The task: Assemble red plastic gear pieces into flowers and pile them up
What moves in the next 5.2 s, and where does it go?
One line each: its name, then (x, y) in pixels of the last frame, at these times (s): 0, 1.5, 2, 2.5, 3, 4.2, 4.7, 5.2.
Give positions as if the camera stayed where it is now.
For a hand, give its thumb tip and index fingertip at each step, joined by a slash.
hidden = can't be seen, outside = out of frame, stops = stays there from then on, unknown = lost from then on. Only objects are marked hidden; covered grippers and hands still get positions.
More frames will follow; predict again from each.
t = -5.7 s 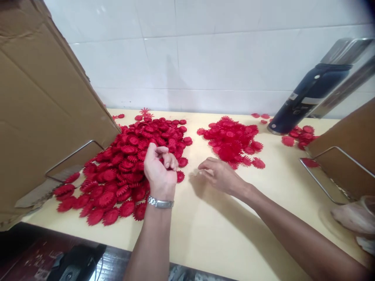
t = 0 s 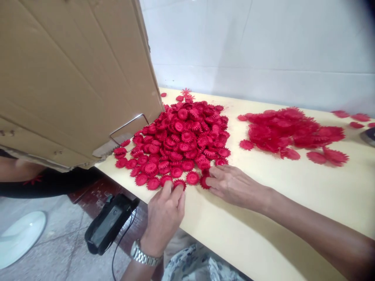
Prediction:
red plastic gear flower stack: hidden (253, 188) hidden hidden hidden (268, 173) (274, 175) (274, 177)
left hand: (181, 193)/(182, 191) (255, 177)/(270, 183) (256, 145)/(264, 155) (243, 143)/(253, 133) (245, 138)/(269, 133) (268, 161)/(278, 155) (276, 166)/(286, 159) (275, 169)/(276, 165)
right hand: (211, 187)/(211, 187) (246, 186)/(242, 180) (293, 146)/(277, 132) (259, 157)/(244, 138) (268, 154)/(257, 133) (269, 171)/(273, 170) (275, 167)/(270, 168) (316, 155)/(306, 148)

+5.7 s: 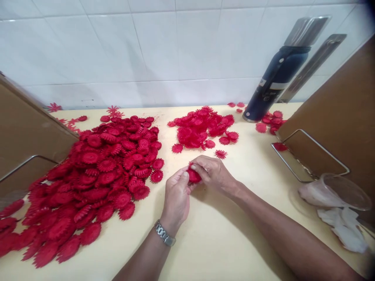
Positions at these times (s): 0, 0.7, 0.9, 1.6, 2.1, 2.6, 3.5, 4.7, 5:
left hand: (192, 170)/(196, 166) (189, 169)/(194, 167) (189, 171)/(193, 166) (188, 170)/(194, 165) (187, 169)/(192, 171) (188, 170)/(194, 167) (185, 170)/(191, 166) (183, 169)/(189, 171) (187, 168)/(194, 169)
right hand: (193, 164)/(193, 172) (187, 171)/(187, 172) (191, 166)/(189, 173) (190, 168)/(190, 176) (215, 146)/(212, 141) (191, 166)/(192, 175) (194, 165)/(195, 175) (220, 146)/(212, 144) (191, 169)/(191, 166)

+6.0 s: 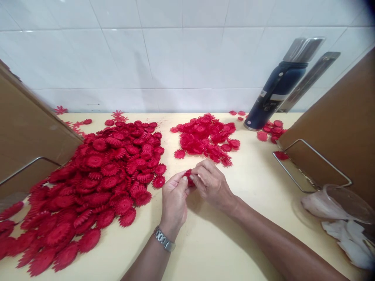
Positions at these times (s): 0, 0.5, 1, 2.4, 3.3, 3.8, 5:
right hand: (194, 175)/(192, 178) (195, 174)/(195, 178) (199, 171)/(200, 177) (196, 175)/(196, 183) (195, 174)/(195, 178) (199, 172)/(195, 177) (199, 174)/(202, 178)

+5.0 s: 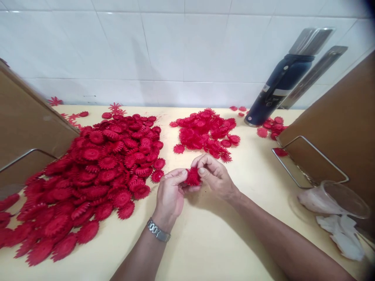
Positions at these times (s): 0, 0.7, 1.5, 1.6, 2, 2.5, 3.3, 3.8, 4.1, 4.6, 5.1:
red plastic gear flower stack: (192, 177) (193, 170) (173, 169) (171, 167) (175, 172) (180, 178) (184, 180) (166, 181) (177, 183) (175, 181) (174, 178)
red plastic gear piece: hidden hidden (200, 163) (200, 160) (197, 167) (196, 168) (202, 183) (201, 173) (194, 173) (192, 175) (196, 178)
thin red plastic gear piece: hidden hidden hidden hidden hidden hidden hidden (169, 167) (182, 168) (182, 166) (187, 174)
left hand: (190, 171)/(191, 173) (191, 173)/(194, 166) (169, 160)/(166, 163) (173, 164)/(169, 163) (185, 173)/(187, 173) (194, 174)/(194, 177) (199, 176)/(198, 180) (174, 170)/(170, 175) (184, 170)/(180, 175) (182, 169)/(179, 173) (184, 171)/(188, 171)
right hand: (199, 169)/(201, 172) (188, 177)/(193, 174) (205, 162)/(208, 160) (203, 163)/(202, 159) (198, 166)/(198, 169) (195, 170)/(197, 173) (195, 169)/(205, 183) (201, 167)/(201, 180) (195, 175)/(196, 177) (193, 173)/(195, 175) (194, 168)/(202, 177)

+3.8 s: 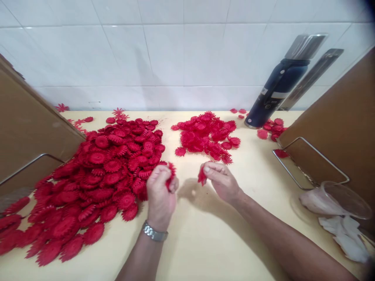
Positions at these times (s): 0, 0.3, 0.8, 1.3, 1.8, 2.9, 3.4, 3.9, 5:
red plastic gear flower stack: (169, 183) (179, 185) (177, 183) (176, 180) (184, 182) (177, 180) (175, 180) (178, 181) (183, 186)
red plastic gear piece: (202, 175) (195, 175) (194, 177) (198, 179) (195, 171) (197, 171) (196, 171) (201, 172) (193, 170)
thin red plastic gear piece: (171, 169) (184, 170) (184, 168) (189, 176) hidden hidden hidden hidden hidden
left hand: (176, 172)/(172, 177) (186, 172)/(182, 177) (184, 171)/(181, 176) (186, 173)/(189, 173) (194, 178)/(195, 180) (189, 173)/(189, 176) (186, 172)/(187, 176) (189, 174)/(190, 175) (189, 170)/(189, 174)
right hand: (202, 169)/(202, 182) (197, 177)/(197, 179) (195, 175)/(196, 177) (195, 170)/(204, 179) (195, 173)/(198, 178) (197, 168)/(197, 176) (195, 172)/(196, 176) (195, 173)/(201, 179) (198, 179)/(189, 163)

